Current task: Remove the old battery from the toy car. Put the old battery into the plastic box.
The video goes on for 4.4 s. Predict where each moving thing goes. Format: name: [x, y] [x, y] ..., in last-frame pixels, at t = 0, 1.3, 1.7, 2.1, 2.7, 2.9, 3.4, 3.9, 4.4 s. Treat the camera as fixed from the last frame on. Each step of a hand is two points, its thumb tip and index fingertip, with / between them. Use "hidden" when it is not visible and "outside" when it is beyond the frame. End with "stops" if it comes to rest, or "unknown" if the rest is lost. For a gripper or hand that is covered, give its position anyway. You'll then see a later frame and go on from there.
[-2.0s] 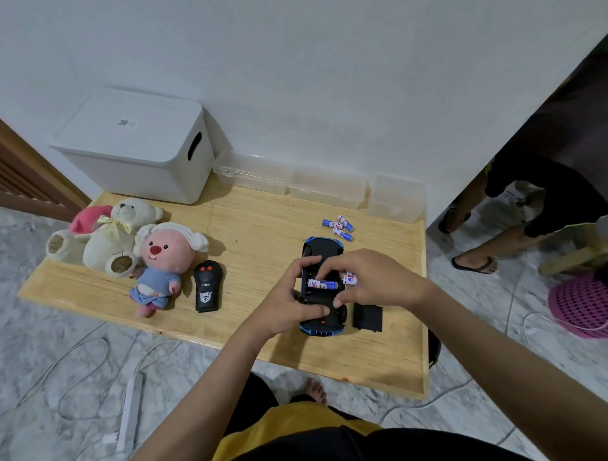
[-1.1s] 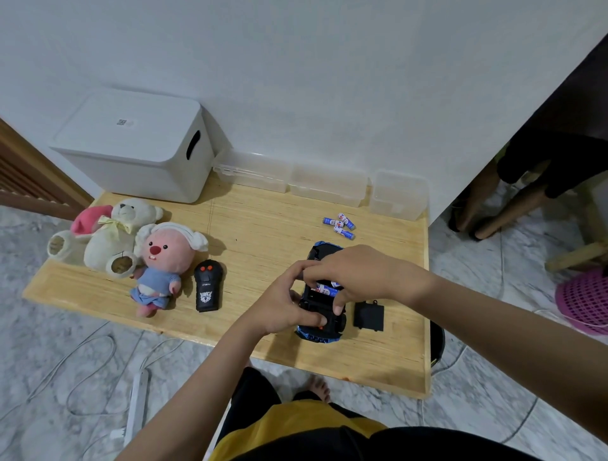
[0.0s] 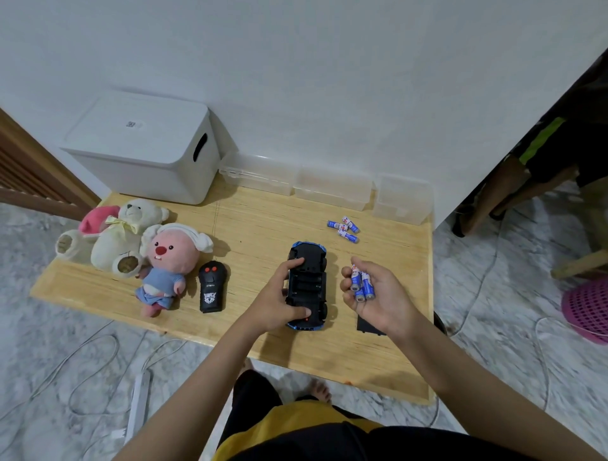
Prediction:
bunch of blue and white batteries: [362, 284] [431, 219] [422, 221] [420, 223] [428, 218] [426, 227] [415, 228] [423, 220] [423, 220]
small clear plastic box with lid: [403, 201] [417, 183] stops
left hand: [310, 311]/[306, 262] [387, 215]/[388, 181] stops
right hand: [349, 261]/[346, 265] [410, 211]/[414, 221] [405, 212]/[406, 221] [405, 210]/[404, 219] [407, 204]/[420, 205] [407, 205]/[409, 219] [403, 211]/[399, 221] [399, 211]/[414, 202] [400, 218]/[410, 201]

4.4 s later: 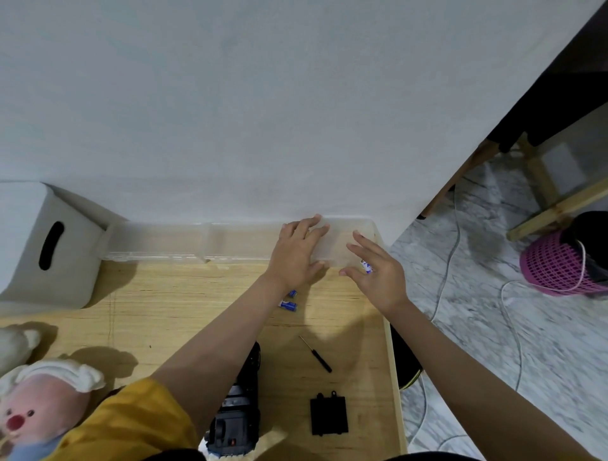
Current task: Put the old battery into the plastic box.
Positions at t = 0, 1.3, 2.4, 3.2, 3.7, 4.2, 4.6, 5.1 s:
bunch of blue and white batteries: [367, 267] hidden [372, 229] [330, 260] [335, 261] stops
left hand: [327, 265]/[322, 226] [323, 267]/[322, 229] [331, 270]/[320, 217] [339, 267]/[308, 198] [336, 259]/[315, 213] [322, 259]/[323, 247] [330, 268]/[323, 249] [328, 259]/[321, 250]
right hand: [341, 269]/[348, 246] [356, 255]/[353, 246] [350, 215]/[362, 206] [326, 255]/[326, 241] [363, 224]/[356, 205] [340, 266]/[341, 250] [336, 263]/[341, 252] [338, 260]/[343, 252]

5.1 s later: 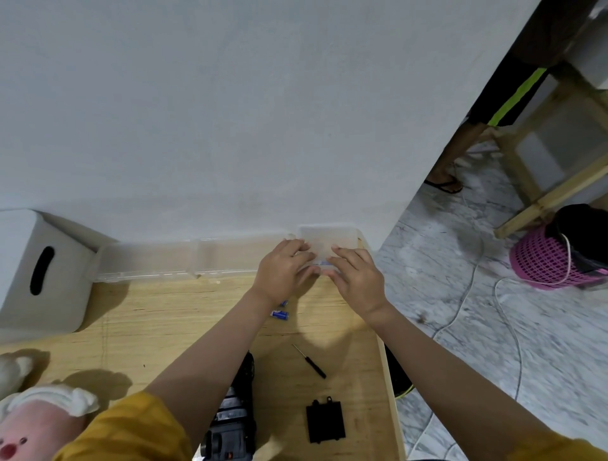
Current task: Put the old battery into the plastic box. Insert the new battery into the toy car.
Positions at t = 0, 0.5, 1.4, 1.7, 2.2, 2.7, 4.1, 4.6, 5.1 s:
black and blue toy car: [232, 411] [232, 411] [231, 402] [232, 402] [239, 403] [248, 390] [221, 360] [229, 360] [233, 366]
bunch of blue and white batteries: [279, 312] [279, 312] [268, 307] [267, 302] [276, 348] [266, 366] [248, 381] [251, 368] [252, 381]
left hand: [315, 267]/[309, 258] [292, 285]/[294, 255] [249, 460]/[220, 375] outside/[222, 373] [247, 436]/[229, 375] [260, 448]/[234, 370] [253, 414]/[196, 346] [256, 416]/[204, 345] [258, 426]/[213, 347]
right hand: [325, 267]/[331, 259] [326, 291]/[320, 273] [259, 314]/[269, 300] [258, 303]/[271, 307] [267, 328]/[253, 341] [254, 353]/[261, 359] [232, 379]/[237, 362] [241, 368]/[255, 362] [241, 377]/[283, 379]

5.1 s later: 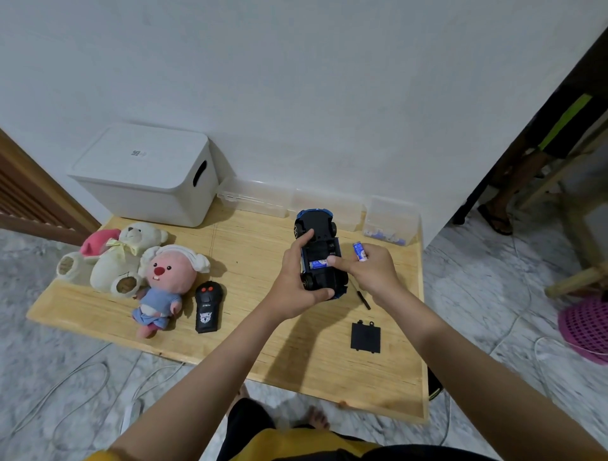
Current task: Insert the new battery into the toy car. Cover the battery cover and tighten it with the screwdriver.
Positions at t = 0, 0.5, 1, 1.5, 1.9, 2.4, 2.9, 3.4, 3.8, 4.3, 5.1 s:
black and blue toy car: [320, 255] [323, 263] [325, 270] [329, 276] [327, 276] [323, 267] [328, 264] [327, 257] [322, 256] [324, 268] [318, 308]
bunch of blue and white batteries: [337, 259] [337, 266] [331, 270] [332, 274] [327, 278] [325, 269] [331, 264] [330, 259] [323, 258] [325, 270] [319, 308]
left hand: [332, 293]/[315, 233] [334, 301]/[317, 240] [334, 309]/[321, 246] [337, 313]/[326, 250] [331, 308]/[323, 250] [331, 300]/[317, 241] [340, 297]/[319, 241] [354, 298]/[324, 235] [344, 296]/[316, 236] [339, 306]/[319, 248] [328, 345]/[318, 289]
right hand: [329, 257]/[359, 263] [334, 260]/[337, 263] [329, 255]/[339, 256] [328, 267]/[325, 259] [329, 272]/[312, 268] [338, 243]/[330, 241] [341, 245]/[355, 242] [331, 242]/[342, 243] [331, 243]/[334, 241] [325, 256]/[341, 258] [365, 343]/[374, 330]

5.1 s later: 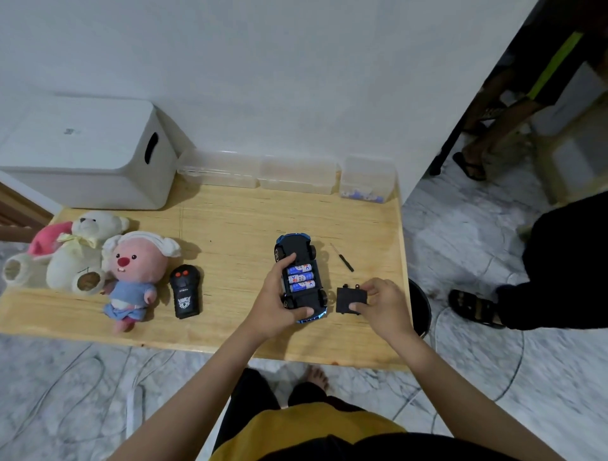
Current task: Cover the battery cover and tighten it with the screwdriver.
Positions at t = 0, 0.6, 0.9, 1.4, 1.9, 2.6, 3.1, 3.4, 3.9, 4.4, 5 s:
black and blue toy car: [300, 278] [308, 272] [317, 267] [314, 261] [312, 257] [307, 259] [302, 258] [303, 258] [301, 249] [304, 248] [302, 254]
bunch of blue and white batteries: [301, 278] [306, 272] [315, 277] hidden hidden hidden hidden hidden hidden hidden hidden
black battery cover: [351, 300] [336, 263] [319, 262] [314, 257] [311, 252] [307, 253] [301, 252] [300, 253] [300, 245] [304, 246] [302, 252]
left hand: [313, 312]/[298, 258] [311, 305]/[306, 251] [320, 296]/[314, 242] [318, 288]/[310, 234] [317, 280]/[304, 232] [313, 280]/[298, 234] [308, 279]/[292, 234] [307, 279]/[292, 238] [304, 270]/[295, 237] [298, 247]/[297, 238] [295, 254]/[303, 224]
right hand: [351, 305]/[359, 291] [346, 259]/[348, 248] [329, 256]/[330, 245] [324, 250]/[324, 239] [324, 242]/[324, 230] [322, 240]/[321, 233] [316, 240]/[315, 232] [314, 243]/[312, 234] [311, 236]/[311, 228] [314, 236]/[317, 229] [310, 244]/[314, 233]

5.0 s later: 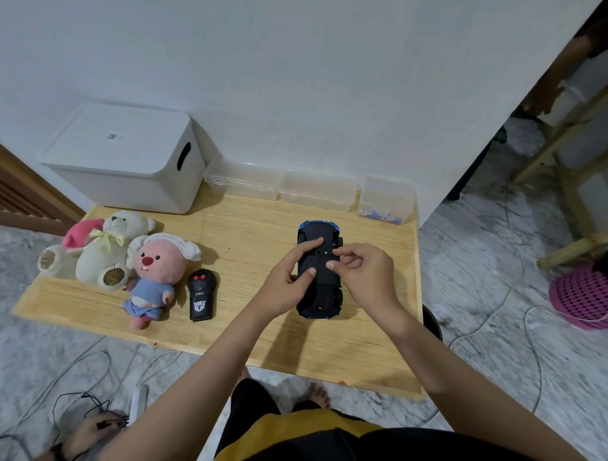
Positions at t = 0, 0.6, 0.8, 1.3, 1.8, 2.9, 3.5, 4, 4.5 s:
black and blue toy car: [319, 269] [309, 282] [309, 284] [308, 285] [312, 278] [322, 269] [320, 271] stops
black battery cover: [320, 267] [312, 280] [312, 282] [310, 282] [315, 276] [324, 266] [323, 268] stops
small black screwdriver: hidden hidden [356, 276] [360, 271] [355, 239] [349, 243] [347, 244] [341, 237] [338, 233]
left hand: [312, 268]/[322, 240] [307, 272]/[310, 249] [306, 274]/[308, 250] [304, 274]/[308, 250] [309, 266]/[312, 243] [318, 257]/[320, 232] [316, 258]/[318, 233] [319, 262]/[320, 238] [319, 266]/[322, 239]
right hand: [328, 260]/[332, 249] [337, 271]/[340, 266] [360, 278]/[368, 271] [363, 277]/[364, 277] [356, 240]/[353, 232] [351, 238]/[344, 238] [348, 241]/[341, 240] [339, 236]/[340, 223] [335, 232]/[339, 220]

